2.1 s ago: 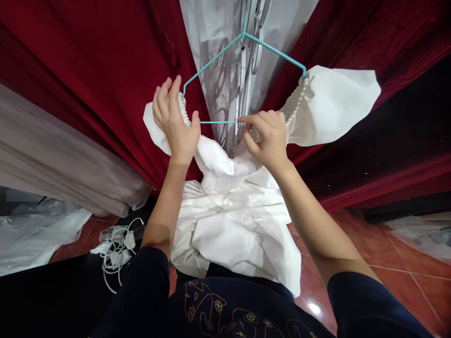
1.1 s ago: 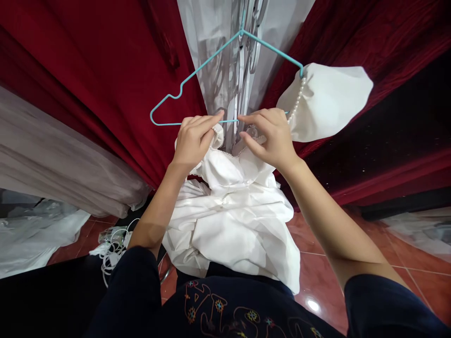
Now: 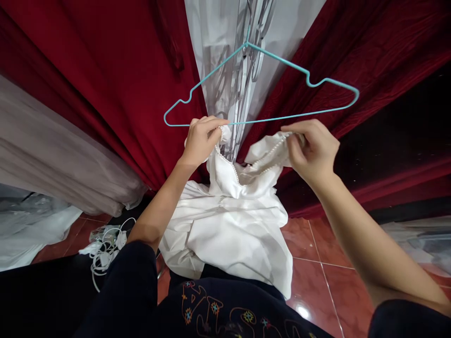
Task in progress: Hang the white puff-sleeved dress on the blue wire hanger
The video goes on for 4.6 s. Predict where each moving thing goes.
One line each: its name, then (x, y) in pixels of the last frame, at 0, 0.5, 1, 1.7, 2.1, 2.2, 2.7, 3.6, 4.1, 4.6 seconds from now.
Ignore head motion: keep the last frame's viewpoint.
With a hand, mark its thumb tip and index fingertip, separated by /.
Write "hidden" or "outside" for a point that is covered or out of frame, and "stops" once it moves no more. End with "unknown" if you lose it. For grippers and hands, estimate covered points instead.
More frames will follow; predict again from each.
white puff-sleeved dress: (229, 207) (233, 205) (232, 203) (233, 200) (228, 203) (227, 201) (230, 195) (222, 199) (216, 200) (221, 198)
blue wire hanger: (250, 88) (261, 88) (264, 88) (264, 87) (261, 86) (256, 86) (243, 88) (245, 94) (240, 95) (242, 102)
left hand: (215, 129)/(229, 125) (218, 132)/(235, 128) (162, 133)/(160, 129) (203, 87)/(206, 75) (228, 130)/(242, 130) (224, 129)/(238, 130) (220, 130)/(235, 130) (159, 202)/(145, 194) (145, 230)/(128, 228) (199, 173)/(189, 159)
right hand: (291, 138)/(280, 134) (267, 126)/(257, 123) (268, 127)/(258, 123) (267, 127)/(259, 126) (270, 132)/(262, 124) (293, 131)/(293, 116) (340, 81)/(355, 69) (243, 139)/(238, 127) (243, 144)/(239, 129) (245, 143)/(240, 130)

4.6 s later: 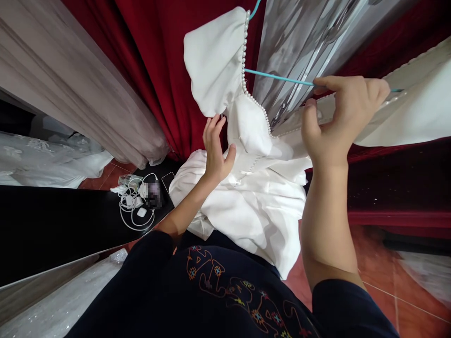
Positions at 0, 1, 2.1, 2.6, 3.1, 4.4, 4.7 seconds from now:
white puff-sleeved dress: (250, 174) (250, 172) (263, 181) (260, 180) (256, 185) (262, 175) (263, 175)
blue wire hanger: (338, 36) (299, 59) (341, 10) (347, 11) (363, 9) outside outside
left hand: (233, 140)/(226, 120) (178, 19)/(184, 19) (281, 82)/(299, 84) (276, 83)/(295, 86) (280, 86)/(305, 87) outside (317, 22)/(303, 25)
right hand: (308, 110)/(310, 88) (319, 108)/(318, 87) unknown

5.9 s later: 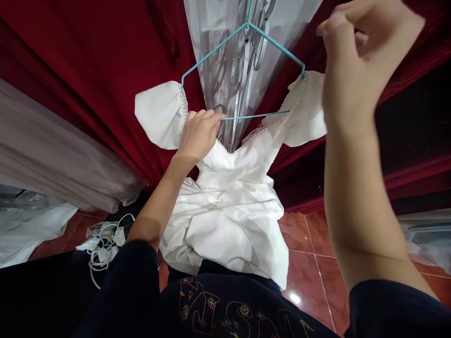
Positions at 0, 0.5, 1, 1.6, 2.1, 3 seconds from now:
left hand: (214, 122)/(226, 122) (199, 109)/(214, 96) (189, 92)/(178, 77) (169, 126)/(176, 123) (205, 125)/(216, 119) (202, 120)/(210, 119)
right hand: (331, 18)/(316, 47) (243, 129)/(236, 119) (248, 127)/(239, 122) (250, 128)/(235, 120) (270, 126)/(272, 101) (330, 95)/(328, 101)

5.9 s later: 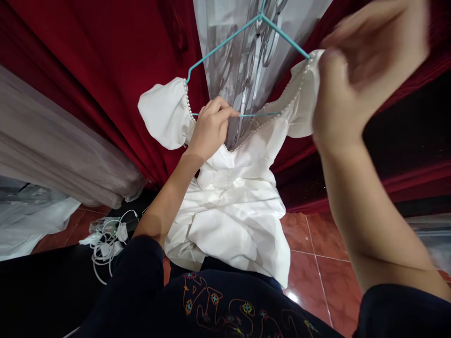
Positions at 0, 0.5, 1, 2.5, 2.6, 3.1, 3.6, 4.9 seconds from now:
white puff-sleeved dress: (231, 190) (230, 192) (233, 191) (233, 194) (232, 195) (235, 200) (233, 196) (235, 191)
blue wire hanger: (255, 71) (257, 72) (258, 73) (253, 72) (251, 73) (267, 73) (271, 71) (257, 72)
left hand: (234, 116)/(237, 120) (226, 113)/(221, 91) (157, 73)/(163, 70) (221, 118)/(230, 119) (220, 118)/(229, 118) (221, 129)/(228, 122) (144, 87)/(147, 100) (225, 121)/(243, 122)
right hand: (313, 60)/(310, 51) (246, 125)/(239, 114) (253, 126)/(241, 120) (382, 84)/(374, 68) (363, 108)/(357, 94) (280, 119)/(267, 114) (285, 118)/(270, 115) (376, 51)/(422, 11)

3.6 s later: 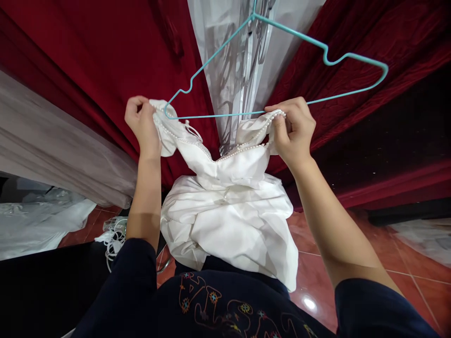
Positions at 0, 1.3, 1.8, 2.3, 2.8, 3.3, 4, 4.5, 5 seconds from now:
blue wire hanger: (262, 69) (249, 71) (247, 72) (245, 70) (248, 71) (247, 71) (242, 71) (255, 70) (261, 70)
left hand: (143, 95)/(148, 106) (221, 121)/(239, 121) (222, 123)/(237, 121) (196, 99)/(190, 81) (155, 107)/(160, 101) (219, 121)/(229, 108) (210, 120)/(226, 112) (222, 125)/(237, 116) (192, 146)/(195, 136)
right hand: (278, 116)/(265, 113) (376, 38)/outside (245, 123)/(244, 116) (238, 126)/(233, 119) (251, 125)/(237, 119) (248, 126)/(235, 119) (377, 64)/(369, 58) (265, 117)/(258, 109) (262, 122)/(255, 115)

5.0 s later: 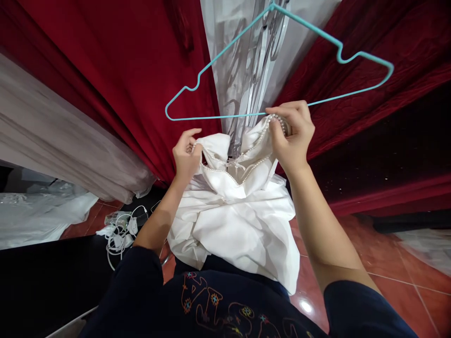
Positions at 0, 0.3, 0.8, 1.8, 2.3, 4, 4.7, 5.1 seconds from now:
white puff-sleeved dress: (236, 205) (234, 196) (236, 196) (235, 192) hidden (232, 189) stops
blue wire hanger: (275, 66) (275, 68) (279, 66) (262, 67) (253, 67) (258, 67) (264, 66) (258, 68)
left hand: (197, 144)/(201, 133) (152, 93)/(150, 96) (174, 57)/(173, 41) (225, 118)/(244, 117) (220, 114)/(237, 114) (221, 116)/(238, 119) (222, 113)/(236, 105) (187, 90)/(187, 83)
right hand: (273, 121)/(265, 113) (274, 120)/(264, 113) (274, 118)/(266, 113) (397, 85)/(423, 69) unknown

